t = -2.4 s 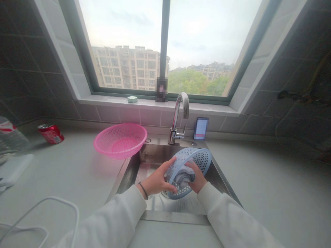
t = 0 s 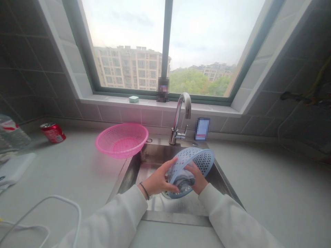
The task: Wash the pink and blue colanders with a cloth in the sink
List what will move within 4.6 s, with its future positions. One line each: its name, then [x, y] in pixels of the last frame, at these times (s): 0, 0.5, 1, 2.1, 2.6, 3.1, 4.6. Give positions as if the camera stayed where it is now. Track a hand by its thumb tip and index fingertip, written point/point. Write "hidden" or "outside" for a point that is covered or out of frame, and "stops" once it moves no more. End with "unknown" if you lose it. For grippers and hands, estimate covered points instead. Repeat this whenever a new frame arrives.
left hand: [180, 194]/[177, 158] [180, 193]/[176, 157] [180, 193]/[176, 156] [179, 189]/[172, 156] [179, 183]/[173, 156] stops

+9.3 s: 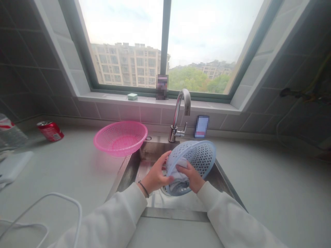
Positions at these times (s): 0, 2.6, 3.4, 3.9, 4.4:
blue plastic colander: [190, 167] [188, 165] [184, 166] stops
gray-blue cloth: [179, 174] [182, 180] [188, 170] [184, 177] [182, 178]
left hand: [177, 178]/[171, 152] [177, 177]/[174, 153] [177, 178]/[174, 152] [180, 180]/[178, 156] [177, 178]/[175, 153]
right hand: [177, 163]/[175, 157] [175, 168]/[172, 161] [186, 155]/[180, 155] [177, 166]/[174, 162] unknown

